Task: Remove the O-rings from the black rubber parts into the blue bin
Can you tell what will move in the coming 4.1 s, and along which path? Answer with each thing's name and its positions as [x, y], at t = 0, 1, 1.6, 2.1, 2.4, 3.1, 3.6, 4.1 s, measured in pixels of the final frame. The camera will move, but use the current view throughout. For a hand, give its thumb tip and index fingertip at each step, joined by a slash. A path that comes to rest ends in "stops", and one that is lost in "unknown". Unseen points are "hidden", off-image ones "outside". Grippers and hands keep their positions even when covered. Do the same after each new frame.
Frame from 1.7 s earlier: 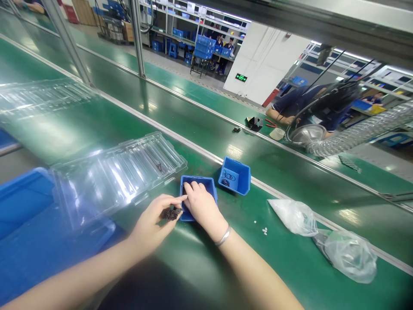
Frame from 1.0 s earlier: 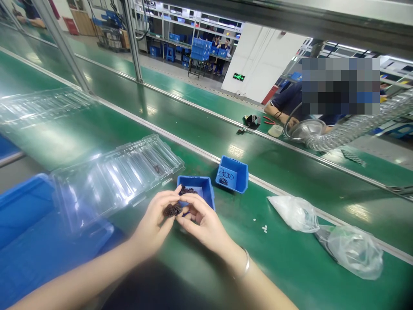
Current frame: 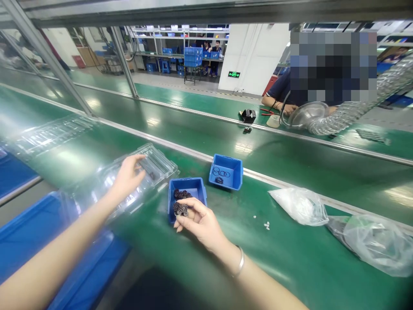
bunch of black ribbed rubber parts: [181, 209] [185, 207] [183, 208] [183, 210] [183, 210] [177, 210] [180, 218] [189, 240]
black ribbed rubber part: [152, 176] [142, 174] [167, 207] [173, 210] [173, 211] [169, 209] hidden hidden
left hand: [146, 172]/[147, 159] [149, 175]/[149, 172] [171, 212]/[176, 202] [174, 214]/[181, 203] [174, 214]/[182, 203] [170, 215]/[174, 205] [169, 229]/[177, 209] [183, 207]/[192, 196]
right hand: [178, 220]/[178, 205] [183, 217]/[183, 202] [182, 219]/[182, 202] [182, 221]/[181, 203] [182, 221]/[181, 205] [179, 226]/[181, 205] [180, 231]/[177, 211] [190, 254]/[184, 235]

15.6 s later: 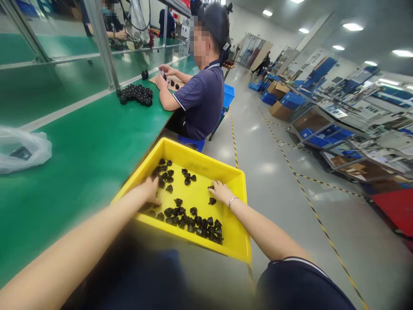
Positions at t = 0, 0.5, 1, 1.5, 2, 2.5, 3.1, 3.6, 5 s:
handful of black round caps: [194, 225] [187, 228] [176, 217] [173, 206] [176, 191] [177, 178] outside hidden hidden
left hand: [159, 196]/[158, 183] [159, 209]/[158, 200] [171, 215]/[170, 203] [170, 210]/[170, 202] [175, 197]/[174, 180] [177, 197]/[178, 168] [0, 268]/outside unknown
right hand: [207, 186]/[209, 180] [203, 217]/[207, 227] [184, 205]/[175, 216] [176, 196]/[164, 199] [181, 179]/[173, 180] [177, 168]/[170, 167] outside unknown

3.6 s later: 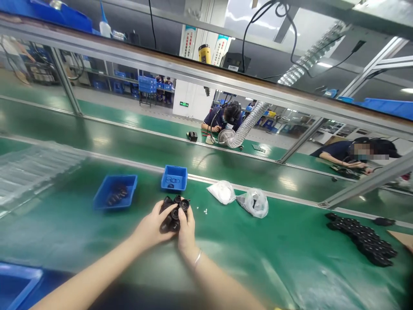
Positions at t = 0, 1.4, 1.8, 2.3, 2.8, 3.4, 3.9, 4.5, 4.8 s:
handful of black round caps: [174, 213] [152, 203] [150, 200] [153, 203] stops
black rubber part with O-rings: [170, 185] [170, 185] [170, 185] [170, 185] [170, 185] [170, 185] [169, 184] [169, 178] [168, 175]
left hand: [171, 229]/[176, 206] [150, 214]/[156, 189] [149, 211]/[153, 184] [154, 190]/[157, 177] [170, 173]/[171, 174] [171, 183]/[172, 182] [173, 182]/[171, 183] unknown
right hand: [181, 210]/[181, 200] [158, 210]/[164, 193] [158, 205]/[162, 190] [182, 190]/[180, 184] [181, 195]/[178, 186] [183, 196]/[179, 187] stops

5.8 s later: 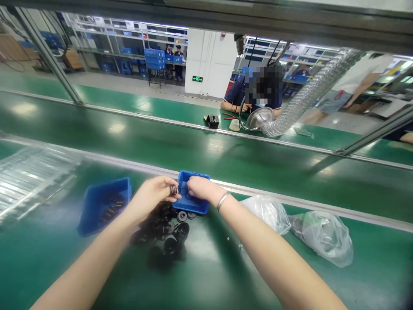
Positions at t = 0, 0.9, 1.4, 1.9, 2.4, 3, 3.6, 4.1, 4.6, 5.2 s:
left hand: [178, 186]/[176, 185] [173, 191]/[177, 189] [171, 187]/[175, 183] [168, 188]/[174, 184] [170, 189]/[176, 187] [173, 191]/[177, 188] [178, 193]/[182, 189] [173, 194]/[181, 192] [176, 192]/[180, 189] [169, 188]/[176, 183]

